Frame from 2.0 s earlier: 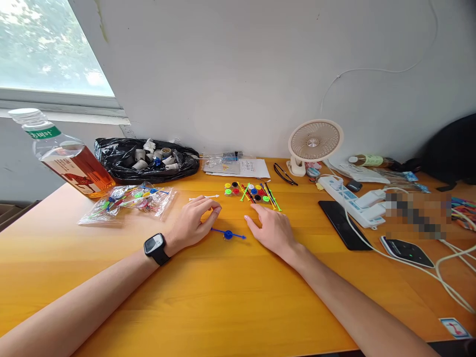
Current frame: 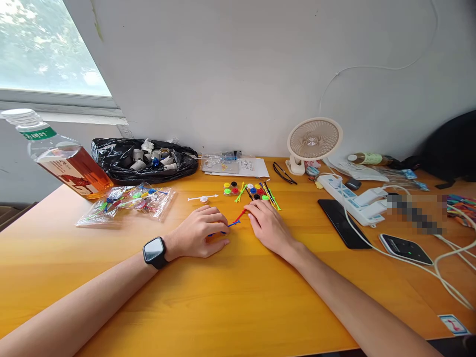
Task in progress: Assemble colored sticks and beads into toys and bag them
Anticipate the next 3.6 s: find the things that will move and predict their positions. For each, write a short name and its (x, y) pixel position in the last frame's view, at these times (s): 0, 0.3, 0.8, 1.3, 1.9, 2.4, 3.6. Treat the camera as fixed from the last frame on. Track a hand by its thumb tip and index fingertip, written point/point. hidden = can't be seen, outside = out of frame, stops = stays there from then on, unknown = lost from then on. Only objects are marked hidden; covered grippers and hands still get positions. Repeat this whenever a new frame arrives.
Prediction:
blue stick-and-bead toy: (225, 231) (214, 213) (211, 206) (210, 205) (207, 203) stops
red plastic stick: (242, 215) (240, 219) (240, 212) (240, 204) (244, 199) (242, 195) (242, 221)
red round bead: (235, 191) (235, 191) (235, 191) (235, 191) (235, 191) (235, 191) (228, 226)
left hand: (228, 239)/(229, 237) (217, 216)/(222, 213) (216, 208)/(217, 203) (213, 207)/(215, 202) (212, 206)/(212, 201) (227, 227)/(235, 224) (229, 230)/(232, 227)
right hand: (252, 213)/(242, 211) (250, 214)/(246, 219) (248, 213)/(244, 217) (249, 215)/(237, 213) (246, 214)/(240, 202) (242, 215)/(238, 202) (241, 216)/(251, 227)

